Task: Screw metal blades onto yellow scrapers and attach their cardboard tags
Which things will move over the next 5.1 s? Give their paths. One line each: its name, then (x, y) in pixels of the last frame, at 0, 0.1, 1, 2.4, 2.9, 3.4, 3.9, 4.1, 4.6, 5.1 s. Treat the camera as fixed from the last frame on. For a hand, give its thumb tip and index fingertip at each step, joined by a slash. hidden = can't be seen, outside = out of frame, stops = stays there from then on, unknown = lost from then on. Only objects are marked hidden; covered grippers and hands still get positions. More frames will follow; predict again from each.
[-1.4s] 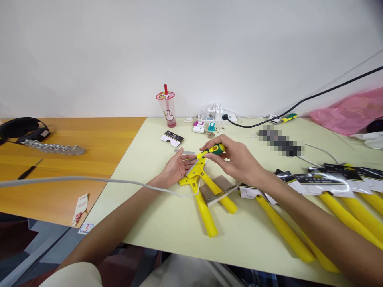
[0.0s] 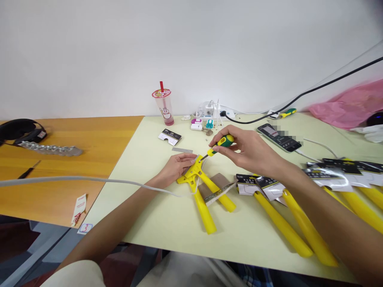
green and yellow screwdriver: (220, 144) (220, 145) (218, 147) (188, 145) (194, 146) (194, 146) (198, 144) (196, 146) stops
right hand: (211, 146)/(213, 145) (211, 146)/(213, 146) (210, 149)/(211, 147) (184, 150)/(183, 146) (192, 150)/(184, 145) (193, 151)/(185, 147) (197, 152)/(188, 147) (193, 152)/(188, 148) (193, 153)/(186, 149) (197, 152)/(188, 152)

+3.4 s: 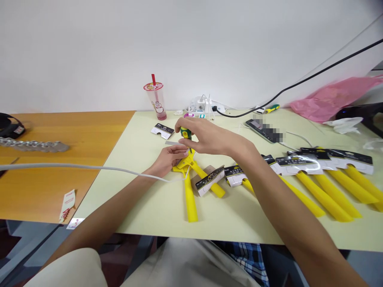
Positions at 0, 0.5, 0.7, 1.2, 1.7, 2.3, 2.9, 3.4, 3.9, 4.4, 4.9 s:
green and yellow screwdriver: (187, 136) (190, 133) (189, 135) (187, 136) (189, 135) (187, 139) (178, 137) (176, 137) (175, 137) (178, 135) (181, 134)
right hand: (185, 140)/(178, 136) (189, 140)/(181, 136) (186, 140)/(181, 137) (186, 141)/(178, 138) (189, 141)/(180, 140) (183, 148)/(177, 144) (181, 146)/(173, 135) (180, 150)/(164, 135) (178, 149)/(164, 135) (178, 143)/(164, 132) (180, 143)/(167, 132)

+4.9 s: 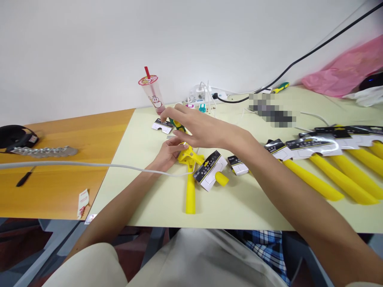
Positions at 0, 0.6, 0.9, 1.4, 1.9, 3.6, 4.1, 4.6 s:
right hand: (179, 136)/(163, 126) (179, 137)/(170, 124) (181, 134)/(168, 122) (182, 132)/(174, 127) (181, 135)/(173, 129) (179, 140)/(169, 125) unknown

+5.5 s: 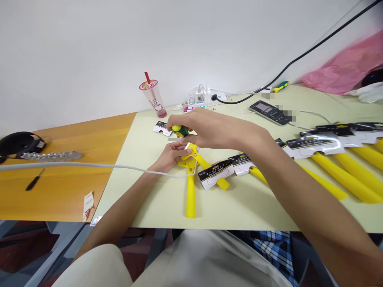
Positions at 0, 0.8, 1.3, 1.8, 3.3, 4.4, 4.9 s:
yellow scraper with fitted blade: (205, 165) (205, 160) (217, 141) (223, 110) (223, 157) (240, 173) (252, 222)
folded cardboard tag: (216, 173) (216, 173) (216, 173) (266, 129) (224, 230) (258, 222) hidden
green and yellow screwdriver: (181, 132) (188, 131) (222, 81) (382, 108) (274, 215) (322, 236) (348, 257)
left hand: (193, 151)/(194, 144) (192, 146)/(194, 142) (206, 122)/(206, 117) (203, 88)/(206, 74) unknown
right hand: (185, 142)/(177, 138) (198, 138)/(191, 141) (219, 97)/(200, 89) (369, 54)/(329, 96) (229, 205)/(239, 203) (267, 206)/(281, 215) (281, 207)/(314, 212)

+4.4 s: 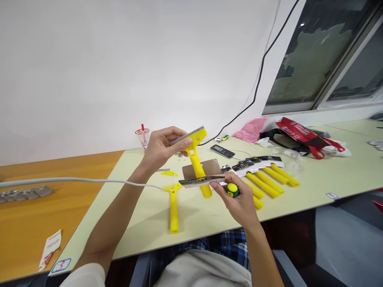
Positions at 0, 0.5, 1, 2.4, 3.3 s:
yellow scraper with fitted blade: (197, 163) (203, 181) (201, 175) (202, 175) (203, 183)
folded cardboard tag: (202, 175) (200, 165) (198, 166) (194, 162) (199, 167)
green and yellow screwdriver: (232, 191) (233, 188) (215, 189) (218, 192) (214, 196)
left hand: (196, 143)/(190, 141) (205, 165)/(202, 164) (198, 147)/(201, 150) (198, 151)/(196, 148) (203, 177)/(208, 148)
right hand: (212, 183)/(220, 189) (211, 174)/(225, 178) (197, 181)/(195, 193) (202, 182)/(209, 177) (197, 188)/(204, 190)

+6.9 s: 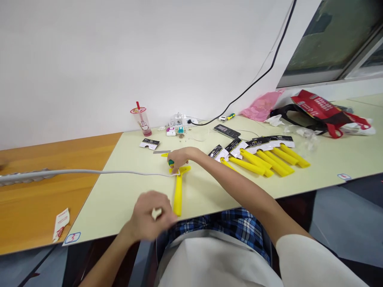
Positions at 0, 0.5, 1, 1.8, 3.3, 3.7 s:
green and yellow screwdriver: (171, 163) (171, 139) (179, 159) (191, 171) stops
yellow scraper without blade: (178, 191) (172, 158) (145, 161) (154, 165) (156, 170) (155, 173)
small yellow clamp plate: (165, 155) (165, 155) (165, 155) (165, 155) (177, 153) (172, 153)
loose metal blade: (162, 151) (162, 151) (162, 151) (167, 152) (177, 140) (169, 148)
left hand: (172, 219)/(163, 227) (175, 163)/(171, 150) (145, 141)/(149, 148) (152, 147)/(159, 151) (162, 149)/(165, 155) (167, 154)/(167, 158)
right hand: (174, 177)/(175, 168) (165, 150)/(171, 148) (172, 160)/(173, 156) (171, 149)/(171, 149) (174, 142)/(180, 141) (170, 146)/(173, 148)

